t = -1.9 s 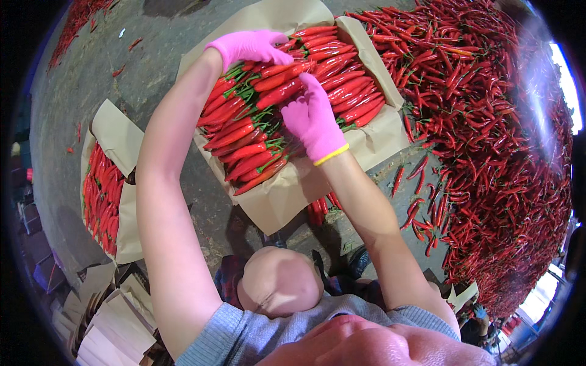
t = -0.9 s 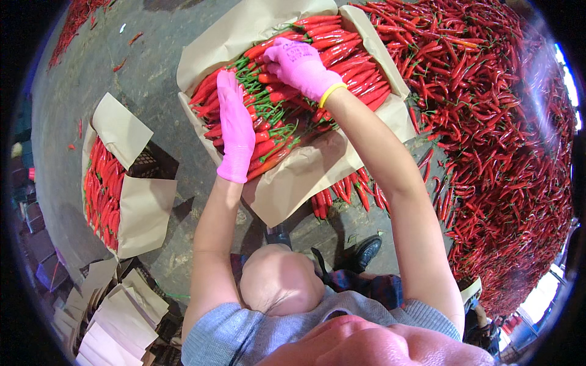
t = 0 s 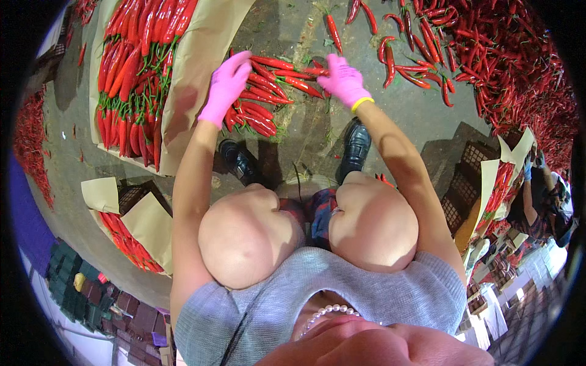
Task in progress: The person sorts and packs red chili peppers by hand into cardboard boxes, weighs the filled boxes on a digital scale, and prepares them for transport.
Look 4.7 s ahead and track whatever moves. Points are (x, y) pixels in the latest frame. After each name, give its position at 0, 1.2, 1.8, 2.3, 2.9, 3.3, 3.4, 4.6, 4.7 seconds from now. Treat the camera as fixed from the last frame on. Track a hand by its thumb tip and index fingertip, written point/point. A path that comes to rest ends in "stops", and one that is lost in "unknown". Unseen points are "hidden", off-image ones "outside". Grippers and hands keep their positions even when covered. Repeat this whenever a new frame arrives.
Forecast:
bunch of red chili peppers: (313, 71) (326, 65) (285, 73) (323, 38) (301, 104) (295, 45) (286, 48) (300, 42) (302, 43)
left hand: (242, 65)/(242, 54) (285, 89)/(286, 79) (229, 71)/(219, 71) (241, 63)/(238, 56) (235, 110)/(232, 96) (269, 83)/(263, 79) (267, 80)/(258, 75) (296, 38)/(300, 35) (297, 42)/(303, 38)
right hand: (328, 75)/(335, 60) (333, 71)/(336, 55) (304, 67)/(297, 57) (337, 43)/(329, 32) (321, 101)/(302, 90) (300, 59)/(298, 47) (298, 61)/(300, 47) (303, 42)/(299, 36) (302, 45)/(297, 37)

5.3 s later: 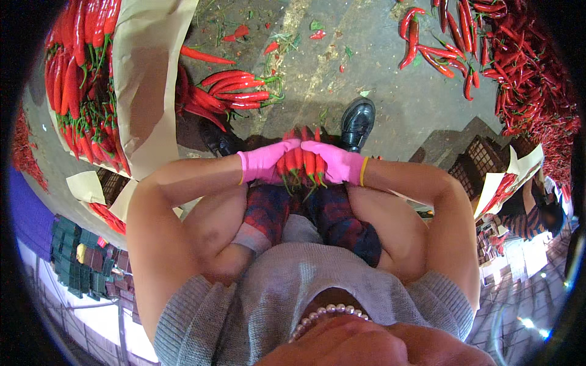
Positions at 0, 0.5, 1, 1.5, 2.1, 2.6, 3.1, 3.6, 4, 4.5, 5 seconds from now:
paper-lined crate of red chili peppers: (101, 78) (101, 78) (101, 78) (101, 78) (101, 78) (101, 78) (101, 78) (101, 78) (101, 78) (96, 95) (69, 103)
bunch of red chili peppers: (302, 160) (183, 192) (60, 162) (54, 209) stops
left hand: (299, 139)/(312, 154) (235, 91)/(242, 64) (100, 92)/(74, 77) (91, 166)/(74, 161) (93, 151)/(86, 137) (94, 170)/(86, 151) (118, 126)/(130, 94) (116, 146)/(120, 113) (88, 171)/(81, 165) (101, 175)/(91, 166) (120, 160)/(99, 162)
right hand: (302, 144)/(291, 155) (230, 119)/(214, 86) (96, 68)/(97, 83) (116, 66)/(93, 66) (110, 79)/(93, 90) (69, 59)/(57, 56) (106, 76)/(97, 77) (99, 70)/(92, 69) unknown

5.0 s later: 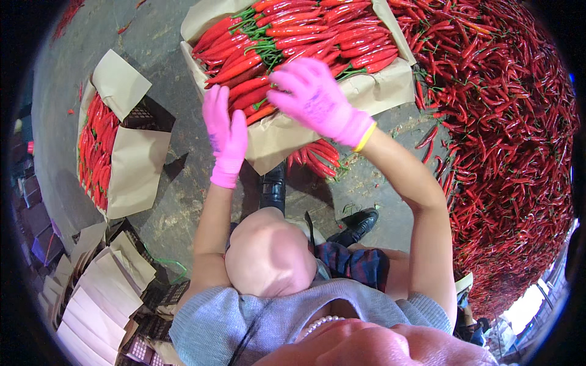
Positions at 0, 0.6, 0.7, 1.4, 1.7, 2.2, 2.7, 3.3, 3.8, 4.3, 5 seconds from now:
paper-lined crate of red chili peppers: (295, 50) (295, 50) (295, 50) (295, 50) (295, 50) (295, 50) (295, 50) (326, 53) (325, 97) (410, 227) hidden
left hand: (238, 113)/(223, 90) (255, 119)/(246, 96) (262, 126)/(258, 105) (215, 129)/(212, 110) (228, 87)/(212, 67) (324, 72)/(324, 47) (148, 38)/(158, 34) (141, 50)/(165, 52) unknown
right hand: (292, 99)/(280, 90) (297, 99)/(294, 88) (310, 97)/(304, 79) (301, 125)/(293, 112) (323, 155)/(327, 145) (364, 187)/(364, 175) (418, 101)/(414, 86) (433, 57)/(424, 58) (428, 186)/(410, 182) (382, 311)/(367, 302) outside

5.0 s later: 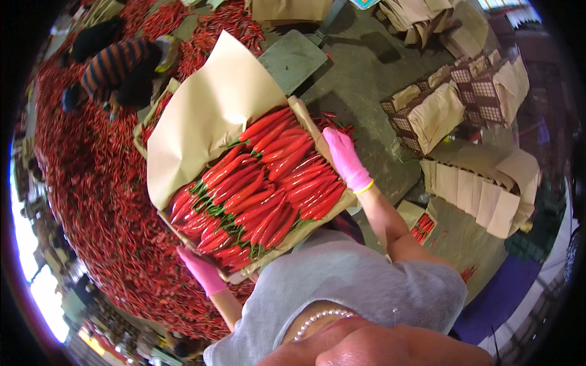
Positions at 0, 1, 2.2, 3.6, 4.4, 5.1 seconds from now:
paper-lined crate of red chili peppers: (256, 188) (283, 97) stops
left hand: (180, 245)/(193, 231) (237, 130)/(237, 132) (263, 188)/(268, 184) (275, 187)/(279, 186) (277, 184)/(280, 188) (282, 188)/(284, 188)
right hand: (326, 131)/(323, 141) (314, 69)/(314, 75) (351, 136)/(352, 139) (351, 30)/(365, 25) (350, 50)/(365, 45) (349, 52)/(362, 48)

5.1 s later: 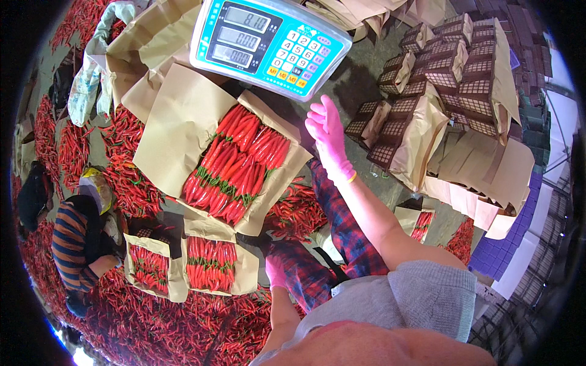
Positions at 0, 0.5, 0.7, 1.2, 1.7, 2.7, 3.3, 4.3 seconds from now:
left hand: (271, 258)/(273, 255) (269, 257)/(272, 254) (272, 256)/(274, 252) (270, 255)/(274, 252) (270, 256)/(274, 252) (269, 255)/(273, 252) (274, 257)/(276, 253) (175, 167)/(176, 160)
right hand: (307, 121)/(323, 98) (329, 87)/(349, 67) (327, 54)/(351, 33) (322, 49)/(342, 32) (325, 55)/(347, 32) (322, 47)/(343, 31) (341, 69)/(349, 57) (219, 108)/(225, 103)

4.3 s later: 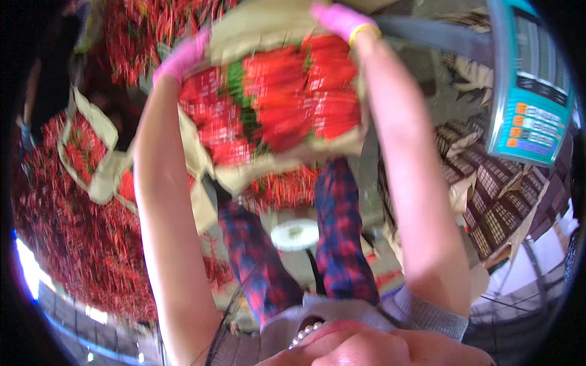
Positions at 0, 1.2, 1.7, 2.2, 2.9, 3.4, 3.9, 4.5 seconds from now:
paper-lined crate of red chili peppers: (273, 101) (262, 124) stops
handful of red chili peppers: hidden hidden hidden hidden (267, 253) (262, 253) (269, 252) (277, 248)
left hand: (191, 43)/(197, 37) (291, 302)/(292, 298) (358, 294)/(360, 291) (369, 291)/(373, 284) (285, 258)/(285, 257) (294, 253)/(294, 252) (291, 254)/(290, 255) (282, 256)/(284, 255)
right hand: (313, 18)/(316, 19) (412, 145)/(415, 148) (251, 183)/(253, 177) (293, 163)/(297, 157) (265, 240)/(264, 237) (257, 255)/(259, 256) (271, 253)/(267, 252) (278, 249)/(274, 248)

